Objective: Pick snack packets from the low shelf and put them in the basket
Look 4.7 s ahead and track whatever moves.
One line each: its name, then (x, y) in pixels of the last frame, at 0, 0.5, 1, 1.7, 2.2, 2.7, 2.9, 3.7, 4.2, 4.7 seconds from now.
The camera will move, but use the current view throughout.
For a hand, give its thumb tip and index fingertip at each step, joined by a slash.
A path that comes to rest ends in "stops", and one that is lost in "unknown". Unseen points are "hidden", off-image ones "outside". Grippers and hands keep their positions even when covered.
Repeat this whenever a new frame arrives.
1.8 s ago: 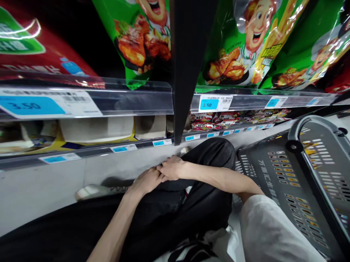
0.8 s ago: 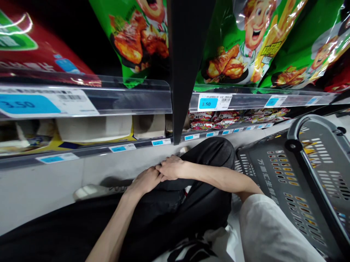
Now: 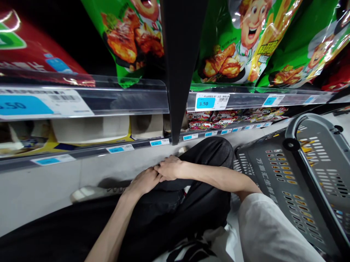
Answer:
small yellow snack packet: hidden hidden hidden hidden hidden hidden hidden hidden (158, 169) (149, 154)
left hand: (160, 173)/(161, 175) (160, 173)/(161, 175) (160, 173)/(160, 175) (159, 173)/(160, 174) (150, 178)/(159, 173) (152, 178)/(161, 174) (156, 176)/(162, 172) (167, 170)/(169, 165) (157, 198)/(168, 157) (163, 165)/(163, 160)
right hand: (158, 180)/(159, 169) (159, 180)/(159, 169) (159, 180)/(159, 169) (159, 180)/(159, 170) (174, 195)/(170, 184) outside (329, 168)/(319, 157) unknown

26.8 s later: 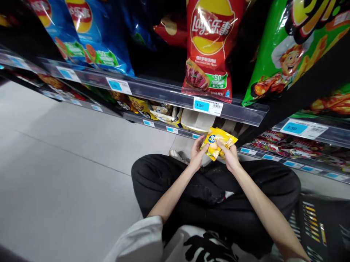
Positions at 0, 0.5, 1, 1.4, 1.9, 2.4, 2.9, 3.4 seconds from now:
small yellow snack packet: (213, 143) (206, 137) (205, 138) stops
small yellow snack packet: (227, 141) (222, 145) (222, 145) (219, 145) (219, 145) (219, 145) (222, 144) (223, 144)
left hand: (209, 145)/(205, 136) (202, 141)/(199, 137) (197, 139)/(197, 139) stops
right hand: (217, 142)/(218, 138) (209, 151)/(214, 143) (209, 150)/(215, 142) (207, 153)/(213, 144) (208, 150)/(214, 142) (209, 151)/(214, 141) (212, 147)/(218, 142) (212, 147)/(218, 142)

